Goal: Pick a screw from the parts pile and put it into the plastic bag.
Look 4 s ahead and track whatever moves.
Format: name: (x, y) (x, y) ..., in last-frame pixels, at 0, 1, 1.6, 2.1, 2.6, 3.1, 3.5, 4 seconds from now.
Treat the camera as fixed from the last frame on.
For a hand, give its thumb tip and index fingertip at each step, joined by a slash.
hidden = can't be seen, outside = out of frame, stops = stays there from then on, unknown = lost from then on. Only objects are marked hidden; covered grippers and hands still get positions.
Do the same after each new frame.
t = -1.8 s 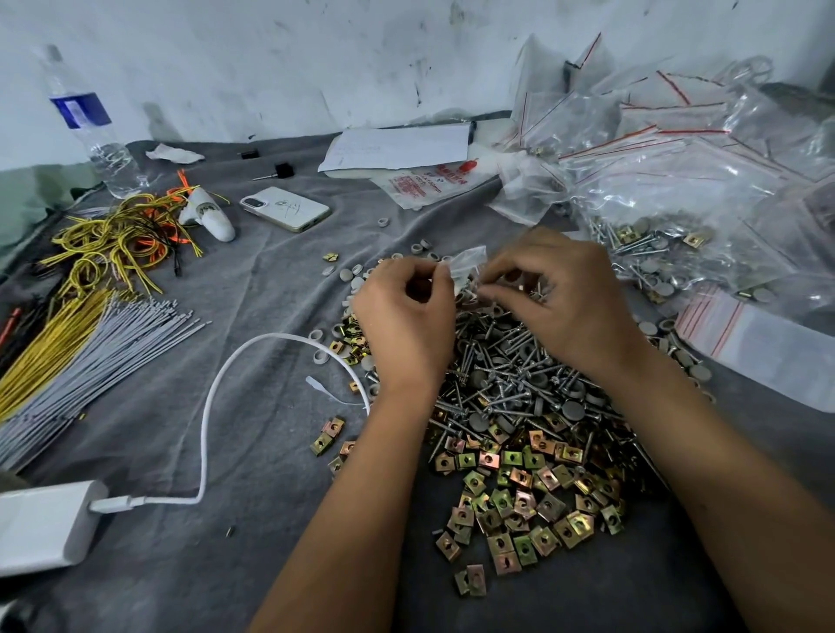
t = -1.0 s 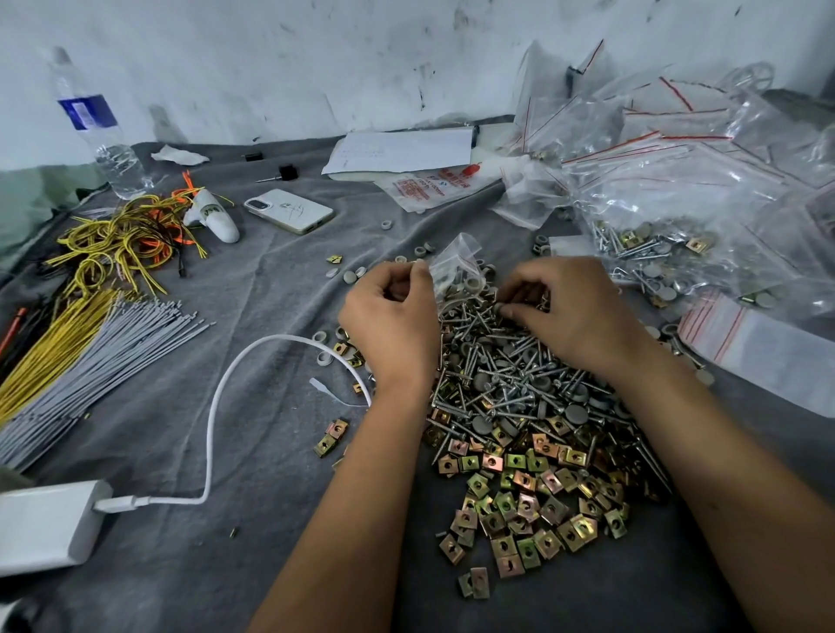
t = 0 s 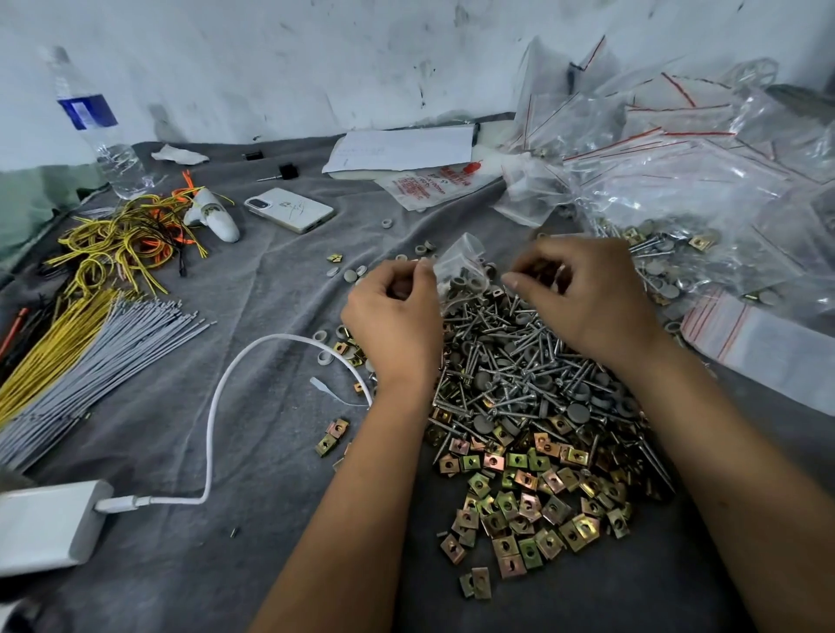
clear zip bag with red stripe: (459, 268) (453, 265) (453, 264) (480, 273) (470, 270) (445, 261) (446, 261) (412, 248)
left hand: (420, 262)/(433, 276) (412, 260)/(425, 271) (413, 259)/(427, 273) (452, 264)/(454, 273) (443, 264)/(452, 272) (403, 260)/(416, 269) (403, 259)/(416, 268) (370, 254)/(387, 265)
right hand: (504, 278)/(510, 276) (482, 341)/(483, 322) (510, 280)/(511, 258) (503, 272)/(505, 254) (488, 279)/(493, 259) (528, 287)/(514, 273) (530, 294)/(530, 288) (496, 303)/(493, 292)

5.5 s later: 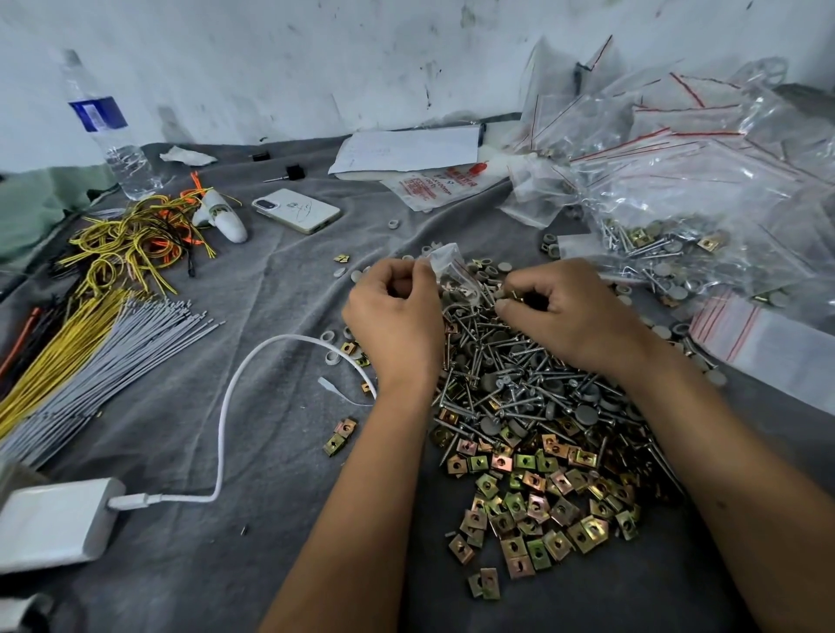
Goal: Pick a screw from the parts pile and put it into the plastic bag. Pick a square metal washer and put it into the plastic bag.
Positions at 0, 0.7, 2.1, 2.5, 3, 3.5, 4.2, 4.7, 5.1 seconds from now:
clear zip bag with red stripe: (451, 273) (476, 276) (485, 274) (485, 274) (499, 272) (513, 308) (505, 309) (505, 300) (503, 301)
left hand: (420, 260)/(435, 277) (454, 272)/(458, 263) (485, 308)/(495, 288) (487, 302)/(494, 288) (491, 291)/(497, 290) (494, 291)/(514, 289) (484, 287)/(504, 291) (483, 280)/(490, 296) (486, 281)/(489, 294)
right hand: (495, 304)/(529, 326) (496, 281)/(496, 299) (481, 289)/(497, 323) (494, 291)/(508, 324) (504, 305)/(514, 330) (522, 305)/(534, 329) (517, 287)/(537, 317) (505, 275)/(510, 292) (494, 260)/(497, 282)

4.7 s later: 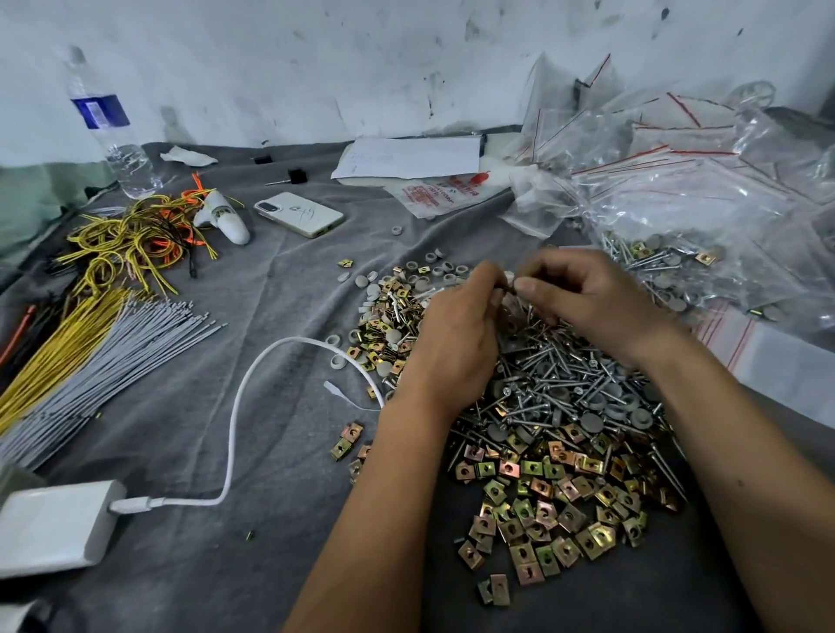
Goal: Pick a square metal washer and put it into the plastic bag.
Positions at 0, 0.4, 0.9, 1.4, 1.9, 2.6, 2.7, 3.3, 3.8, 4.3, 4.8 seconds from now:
clear zip bag with red stripe: (513, 308) (510, 309) (510, 311) (512, 318) (506, 321) (506, 327) (509, 327) (476, 302) (466, 282) (414, 246) (371, 219)
left hand: (491, 289)/(498, 305) (493, 289)/(497, 303) (491, 292)/(496, 306) (490, 293)/(493, 319) (477, 301)/(485, 319) (493, 306)/(496, 320) (486, 316)/(500, 317) (477, 319)/(493, 287) (461, 292)/(447, 267) (354, 196)/(360, 207) (337, 233)/(339, 248)
right hand: (513, 283)/(518, 300) (502, 269)/(505, 291) (503, 267)/(507, 285) (501, 269)/(504, 286) (546, 263)/(548, 273) (499, 294)/(499, 289) (501, 298)/(503, 292) (497, 307)/(497, 304) (492, 278)/(499, 293) (444, 171)/(449, 188) (446, 349)/(434, 329)

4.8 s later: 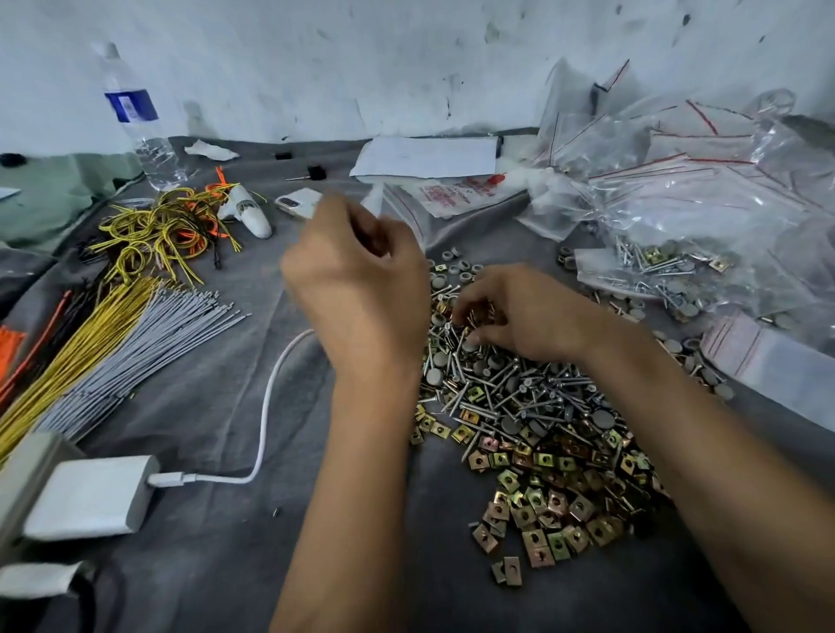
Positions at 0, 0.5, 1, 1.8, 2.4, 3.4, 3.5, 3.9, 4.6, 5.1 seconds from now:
clear zip bag with red stripe: (402, 219) (395, 268) (437, 296) (444, 296) (453, 299) (456, 297) (454, 293) stops
left hand: (370, 231)/(371, 245) (370, 272)/(370, 268) (429, 292)/(431, 301) (423, 288)/(424, 305) (446, 293)/(448, 308) (438, 293)/(444, 307) (434, 290)/(442, 306) (431, 289)/(438, 303) (430, 288)/(436, 300) (436, 291)/(443, 303)
right hand: (464, 345)/(453, 326) (489, 311)/(480, 300) (446, 295)/(441, 277) (471, 342)/(461, 322) (518, 266)/(514, 243) (512, 280)/(508, 264) (513, 289)/(500, 263) (504, 312)/(491, 288) (504, 314)/(492, 305) (504, 285)/(506, 281)

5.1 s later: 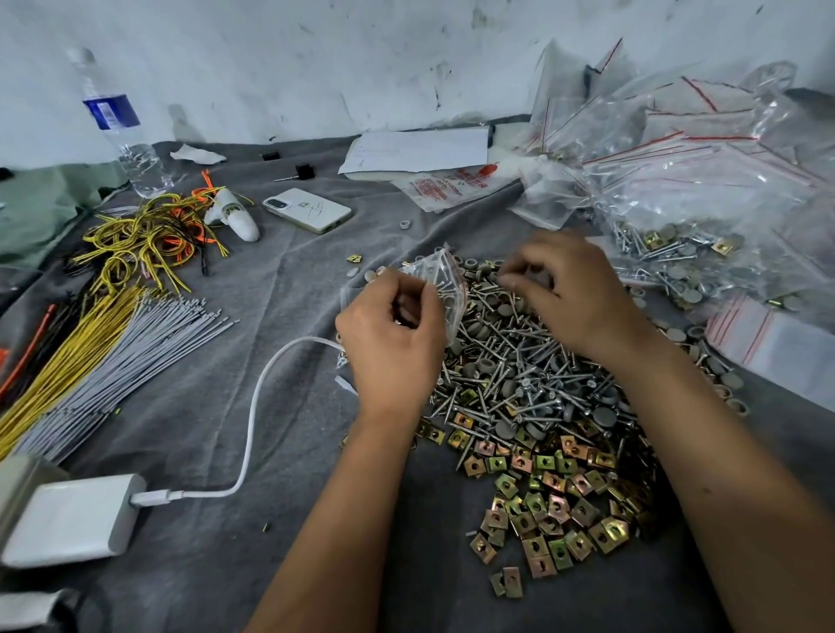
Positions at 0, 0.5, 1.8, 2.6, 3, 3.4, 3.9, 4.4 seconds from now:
clear zip bag with red stripe: (441, 287) (435, 283) (421, 274) (431, 282) (408, 272) (416, 289) stops
left hand: (424, 288)/(431, 300) (417, 286)/(424, 298) (403, 283)/(409, 299) (416, 287)/(425, 300) (393, 279)/(402, 294) (447, 295)/(456, 278) (463, 301)/(468, 313) (458, 300)/(458, 315)
right hand: (496, 279)/(498, 274) (485, 296)/(497, 298) (452, 328)/(447, 311) (471, 283)/(483, 280) (466, 291)/(479, 303) (475, 273)/(482, 281) (470, 291)/(472, 288) (464, 277)/(461, 286)

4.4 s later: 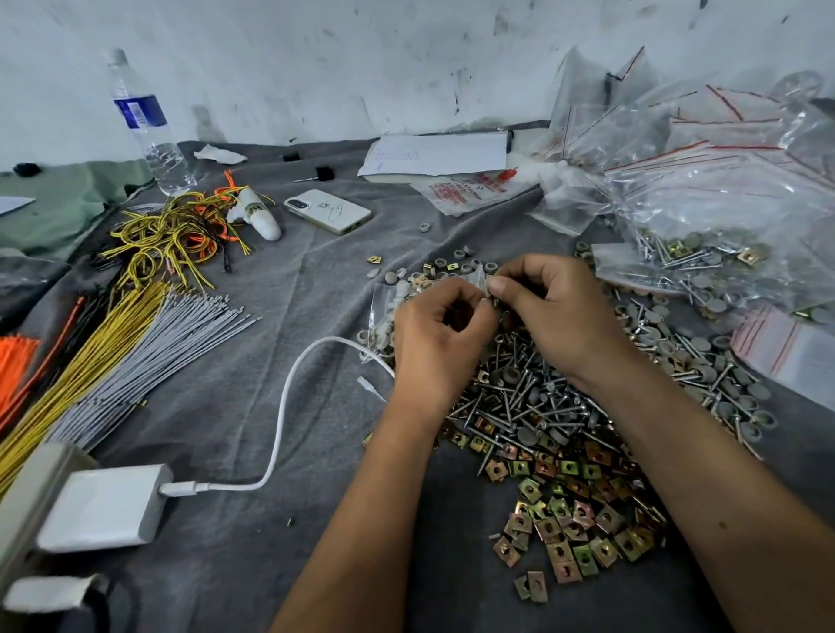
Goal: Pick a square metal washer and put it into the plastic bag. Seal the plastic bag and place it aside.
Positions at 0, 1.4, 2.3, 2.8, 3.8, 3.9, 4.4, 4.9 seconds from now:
clear zip bag with red stripe: (437, 291) (457, 310) (470, 326) (474, 315) (503, 258) (526, 261) (520, 276) (521, 302)
square brass washer: hidden hidden (528, 285) (506, 298) hidden hidden hidden hidden
left hand: (481, 303)/(482, 318) (474, 293)/(472, 333) (446, 295)/(457, 328) (489, 321)/(462, 328) (473, 277)/(479, 302) (506, 287)/(499, 299) (498, 285)/(518, 298) (476, 279)/(489, 291)
right hand: (488, 280)/(485, 289) (520, 296)/(503, 296) (530, 296)/(524, 269) (512, 308)/(500, 284) (528, 263)/(529, 253) (543, 243)/(550, 239) (552, 227)/(548, 213) (549, 251)/(531, 265)

